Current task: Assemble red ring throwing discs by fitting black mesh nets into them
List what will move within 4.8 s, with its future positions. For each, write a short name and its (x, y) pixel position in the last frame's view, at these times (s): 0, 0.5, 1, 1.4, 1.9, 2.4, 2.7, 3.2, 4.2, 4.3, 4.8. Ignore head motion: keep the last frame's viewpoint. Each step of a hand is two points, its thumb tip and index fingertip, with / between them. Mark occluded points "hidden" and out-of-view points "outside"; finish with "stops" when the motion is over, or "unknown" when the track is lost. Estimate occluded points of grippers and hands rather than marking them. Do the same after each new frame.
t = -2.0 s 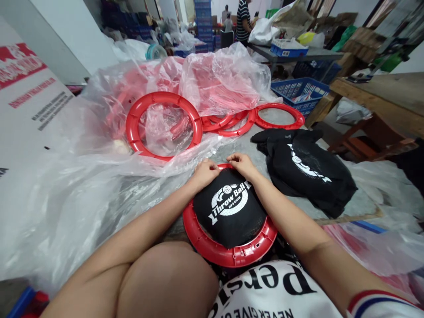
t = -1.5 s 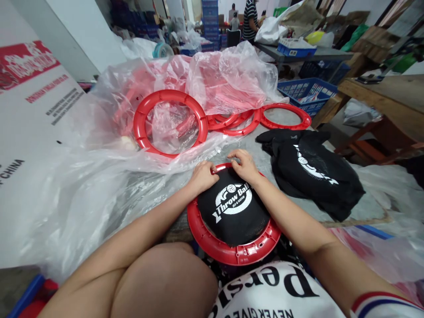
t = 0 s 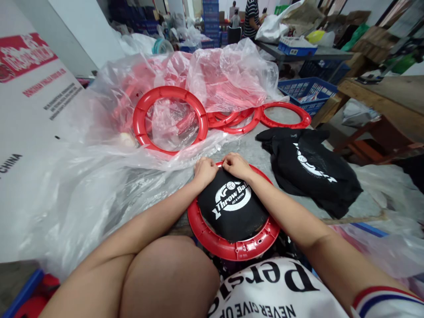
red ring disc with black Throw Ball mesh: (233, 212) (235, 213) (236, 214) (235, 214) (235, 214) (235, 214) (235, 214) (242, 215) stops
left hand: (214, 167)/(216, 169) (214, 168)/(219, 169) (224, 169)/(224, 171) (222, 169)/(223, 171) (220, 168)/(222, 170) (220, 168)/(222, 170) (220, 168)/(222, 170) (220, 170)/(223, 170) (227, 170)/(228, 173) stops
right hand: (224, 164)/(223, 167) (238, 168)/(237, 167) (231, 168)/(231, 171) (232, 168)/(231, 171) (232, 167)/(232, 170) (231, 167)/(231, 170) (232, 166)/(231, 169) (241, 167)/(240, 166) (236, 170)/(236, 173) stops

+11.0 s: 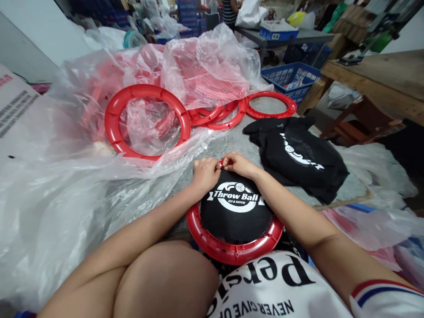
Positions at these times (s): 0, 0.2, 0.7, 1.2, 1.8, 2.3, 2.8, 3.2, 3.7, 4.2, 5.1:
red ring disc with black Throw Ball mesh: (235, 211) (234, 212) (234, 214) (234, 212) (234, 212) (235, 211) (235, 212) (236, 210) (226, 204) (224, 207) (223, 208)
left hand: (217, 169)/(219, 171) (218, 168)/(220, 170) (217, 169)/(222, 170) (215, 168)/(218, 169) (216, 169)/(218, 170) (214, 167)/(216, 169) (214, 166)/(215, 168) (213, 164)/(215, 164) (215, 177)/(210, 175) (213, 173)/(214, 172) (211, 170)/(209, 170)
right hand: (225, 169)/(224, 167) (226, 168)/(224, 167) (224, 169)/(223, 168) (225, 169)/(224, 168) (225, 168)/(223, 167) (223, 166)/(223, 168) (223, 165)/(223, 168) (225, 168)/(222, 167) (239, 168)/(240, 163) (240, 171)/(241, 167) (215, 160)/(214, 164)

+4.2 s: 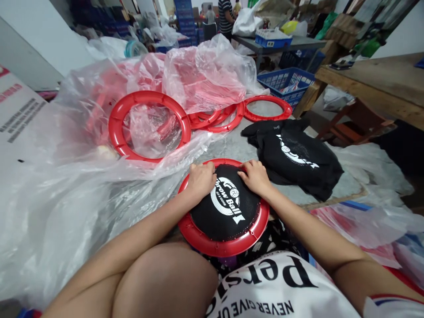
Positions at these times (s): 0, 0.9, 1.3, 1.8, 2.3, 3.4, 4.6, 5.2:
left hand: (213, 174)/(213, 173) (211, 170)/(209, 171) (208, 167)/(208, 169) (207, 167)/(208, 169) (206, 165)/(206, 168) (205, 175)/(206, 173) (200, 169)/(201, 171) (200, 170)/(201, 172)
right hand: (239, 172)/(240, 167) (215, 161)/(214, 165) (216, 164)/(216, 167) (216, 166)/(216, 168) (216, 164)/(217, 168) (213, 168)/(210, 170) (209, 166)/(208, 168) (208, 165)/(208, 167)

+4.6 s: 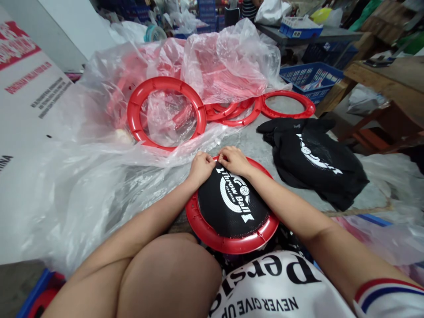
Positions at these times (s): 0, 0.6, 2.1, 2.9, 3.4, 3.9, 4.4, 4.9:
left hand: (212, 162)/(212, 164) (212, 162)/(213, 165) (217, 164)/(218, 166) (215, 161)/(217, 163) (215, 161)/(216, 163) (208, 163)/(215, 161) (225, 164)/(227, 165) (224, 162)/(225, 165)
right hand: (221, 160)/(219, 162) (220, 159)/(219, 161) (223, 160)/(223, 163) (223, 158)/(223, 161) (223, 157)/(224, 161) (238, 163)/(234, 162) (234, 164)/(233, 165) (232, 162)/(233, 164)

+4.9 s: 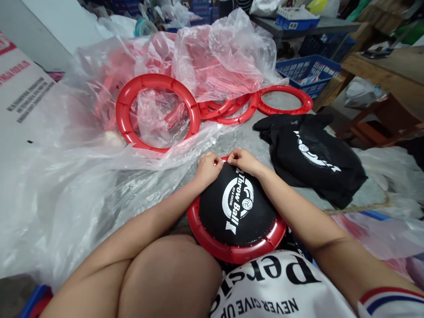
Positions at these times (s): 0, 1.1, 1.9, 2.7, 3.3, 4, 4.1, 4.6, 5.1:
right hand: (228, 162)/(229, 164) (231, 161)/(230, 164) (247, 163)/(247, 159) (230, 157)/(228, 159) (231, 161)/(232, 163) stops

